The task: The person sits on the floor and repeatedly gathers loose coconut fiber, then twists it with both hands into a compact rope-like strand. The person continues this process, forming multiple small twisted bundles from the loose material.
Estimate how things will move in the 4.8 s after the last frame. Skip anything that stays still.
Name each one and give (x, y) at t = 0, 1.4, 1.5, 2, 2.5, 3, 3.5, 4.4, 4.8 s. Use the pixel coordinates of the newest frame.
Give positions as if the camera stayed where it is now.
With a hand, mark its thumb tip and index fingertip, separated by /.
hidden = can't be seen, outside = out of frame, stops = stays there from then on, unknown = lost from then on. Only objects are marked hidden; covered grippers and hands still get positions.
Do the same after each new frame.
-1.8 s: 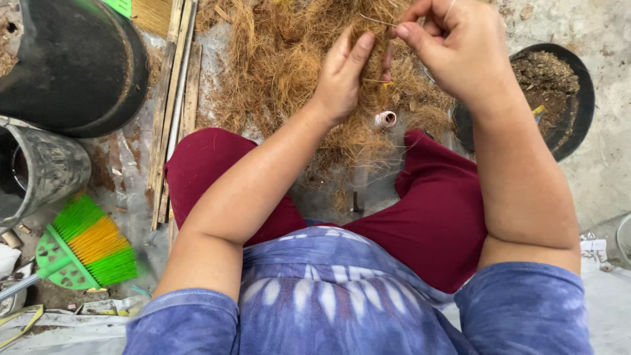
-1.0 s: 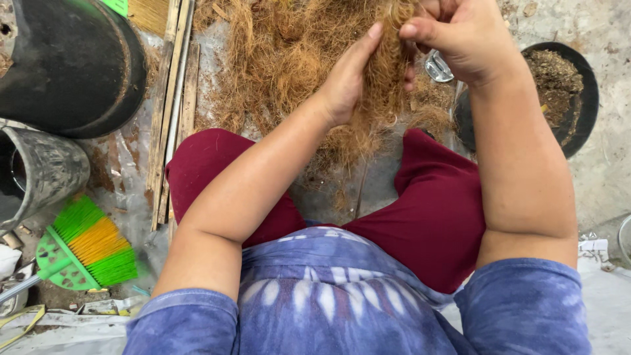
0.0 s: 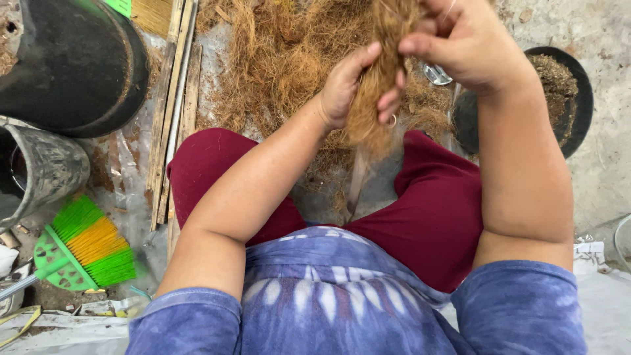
wooden stick wrapped in coconut fiber: (380, 71) (376, 71) (381, 69) (385, 67) (380, 68) (381, 75) (377, 75) (365, 68) (369, 57)
thin white string: (449, 12) (432, 15) (437, 13) (417, 30) (400, 44) (386, 56) (396, 23) (417, 17) (394, 19)
left hand: (374, 41)/(399, 83) (359, 37)/(391, 93) (363, 44)/(395, 98) (374, 57)/(391, 34) (384, 67)/(391, 68) (371, 57)/(396, 106) (359, 54)/(395, 77) (349, 31)/(380, 89) (376, 60)/(376, 36)
right hand: (410, 47)/(393, 14) (401, 50)/(369, 22) (412, 58)/(387, 22) (391, 39)/outside (384, 37)/(394, 8) (403, 60)/(387, 36) (382, 46)/(380, 14) (379, 50)/(361, 5) (363, 26)/outside

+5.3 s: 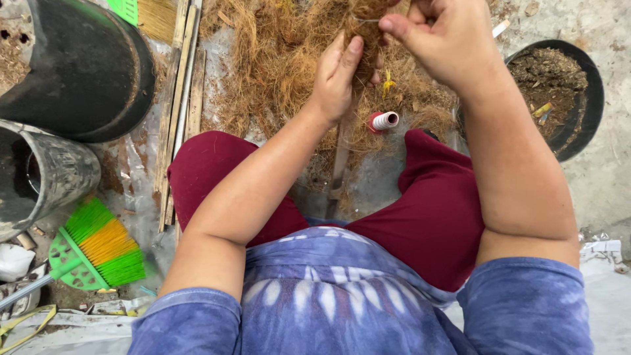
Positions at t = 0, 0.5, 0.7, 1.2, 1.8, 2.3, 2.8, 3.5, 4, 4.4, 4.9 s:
wooden stick wrapped in coconut fiber: (366, 54) (371, 54) (372, 62) (380, 55) (356, 52) (380, 66) (375, 53) (374, 61) stops
thin white string: (371, 21) (384, 20) (384, 29) (379, 20) (373, 10) (444, 10) (384, 18) (387, 37) (386, 26) (380, 29) (376, 33)
left hand: (355, 41)/(376, 33) (361, 41)/(381, 36) (361, 40)/(392, 60) (370, 40)/(390, 29) (342, 23)/(370, 24) (368, 36)/(395, 76) (362, 41)/(379, 35) (357, 40)/(383, 69) (370, 44)/(392, 48) (363, 53)/(387, 53) (370, 48)/(391, 44)
right hand: (386, 25)/(420, 41) (406, 25)/(453, 42) (394, 29)/(396, 17) (393, 20)/outside (399, 18)/(405, 19) (391, 52)/(385, 27) (392, 25)/(394, 15) (389, 46)/(411, 25) (386, 37)/(382, 8) (378, 38)/(381, 15) (390, 40)/outside

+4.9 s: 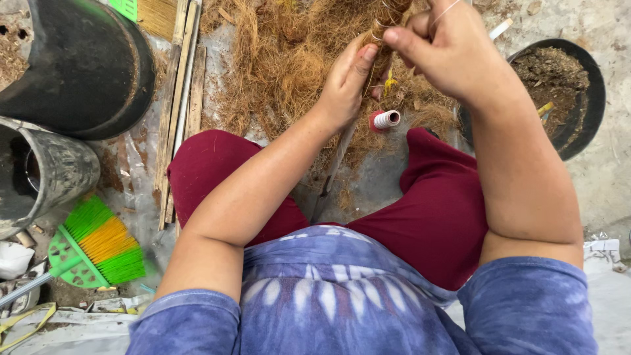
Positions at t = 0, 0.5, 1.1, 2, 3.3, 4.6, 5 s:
wooden stick wrapped in coconut fiber: (378, 59) (355, 54) (378, 67) (358, 54) (370, 46) (370, 45) (356, 45)
thin white string: (380, 32) (375, 30) (390, 59) (377, 23) (379, 36) (381, 29) (370, 31)
left hand: (373, 46)/(393, 43) (343, 28)/(369, 36) (367, 35)/(386, 66) (351, 33)/(371, 21) (370, 51)/(380, 41) (370, 51)/(383, 29) (351, 37)/(366, 23)
right hand: (394, 38)/outside (392, 39)/(395, 26) (396, 64)/(394, 19) (392, 31)/(395, 13) (388, 38)/(414, 15) (379, 37)/outside (385, 42)/(392, 11)

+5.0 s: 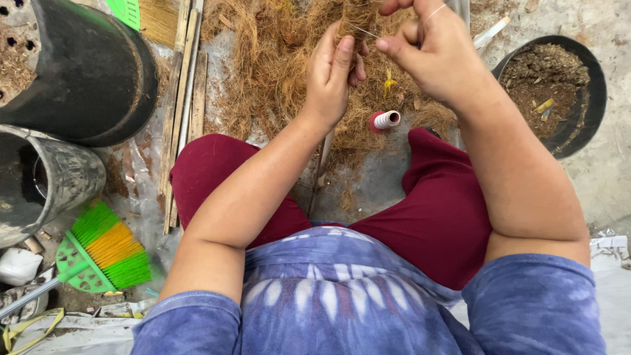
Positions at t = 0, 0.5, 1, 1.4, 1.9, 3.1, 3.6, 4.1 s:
wooden stick wrapped in coconut fiber: (353, 47) (372, 68) (369, 51) (355, 47) (372, 69) (347, 47) (374, 70) (372, 58)
thin white string: (367, 33) (379, 64) (373, 31) (361, 34) (423, 45) (364, 34) (385, 58) (374, 35)
left hand: (348, 40)/(363, 25) (358, 50)/(383, 89) (365, 55)/(377, 37) (346, 40)/(366, 36) (357, 51)/(386, 93) (335, 32)/(365, 32) (356, 49)/(393, 92) (364, 55)/(383, 62)
right hand: (382, 43)/(388, 13) (379, 75)/(368, 35) (374, 47)/outside (377, 45)/(385, 37) (380, 76)/(369, 42) (384, 47)/(402, 46) (393, 74)/(364, 42) (369, 48)/(381, 11)

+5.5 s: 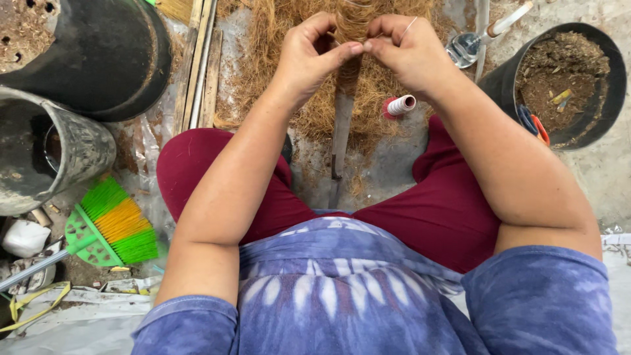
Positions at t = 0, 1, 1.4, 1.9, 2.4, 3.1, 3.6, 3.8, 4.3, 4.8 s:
wooden stick wrapped in coconut fiber: (350, 64) (335, 73) (307, 71) (300, 81) (288, 74) (289, 70) (304, 61) (306, 60) (310, 60) (324, 65)
thin white string: (362, 43) (346, 50) (331, 53) (328, 91) (316, 101) (309, 75) hidden hidden hidden hidden
clump of loose coconut fiber: hidden hidden hidden (374, 57) (336, 67) (382, 34) (409, 46) (401, 63) (351, 71) (349, 64)
left hand: (358, 50)/(352, 33) (339, 52)/(339, 34) (307, 49)/(305, 31) (302, 88)/(305, 67) (294, 100)/(297, 81) (293, 75)/(292, 60) (303, 45)/(301, 29) (308, 32)/(306, 19) (318, 28)/(311, 11) (335, 34)/(332, 15)
right hand: (367, 44)/(365, 47) (350, 50)/(356, 47) (407, 106)/(398, 108) (366, 84)/(365, 65) (340, 94)/(316, 61) (388, 23)/outside (417, 35)/outside (413, 64)/(401, 40) (333, 91)/(340, 63) (334, 74)/(332, 44)

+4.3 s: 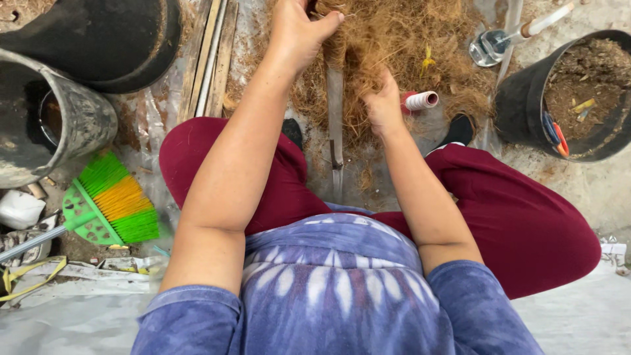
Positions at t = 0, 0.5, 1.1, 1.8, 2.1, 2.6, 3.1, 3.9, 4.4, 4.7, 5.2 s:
wooden stick wrapped in coconut fiber: (333, 44) (348, 51) (346, 46) (340, 46) (346, 54) (349, 49) (350, 54) (355, 55) (353, 54) (357, 55) (351, 55)
clump of loose coconut fiber: (373, 59) (373, 52) (371, 45) (361, 55) (364, 54) (364, 50) (357, 56) (363, 61) (351, 74) (354, 78) (345, 81)
left hand: (346, 11)/outside (364, 19)/outside (359, 14)/outside (349, 17)/outside (361, 21)/outside (360, 15)/outside (313, 29)/(355, 28) (357, 39)/(346, 28) (348, 40)/(369, 27) (350, 39)/(373, 53) (331, 35)/(350, 46)
right hand: (352, 80)/(362, 49) (355, 61)/(357, 28) (353, 52)/(350, 31) (357, 67)/(365, 36) (344, 64)/(343, 47) (342, 60)/(348, 36) (341, 56)/(352, 30) (354, 73)/(376, 32) (360, 63)/(361, 36) (358, 69)/(349, 42) (358, 72)/(345, 55)

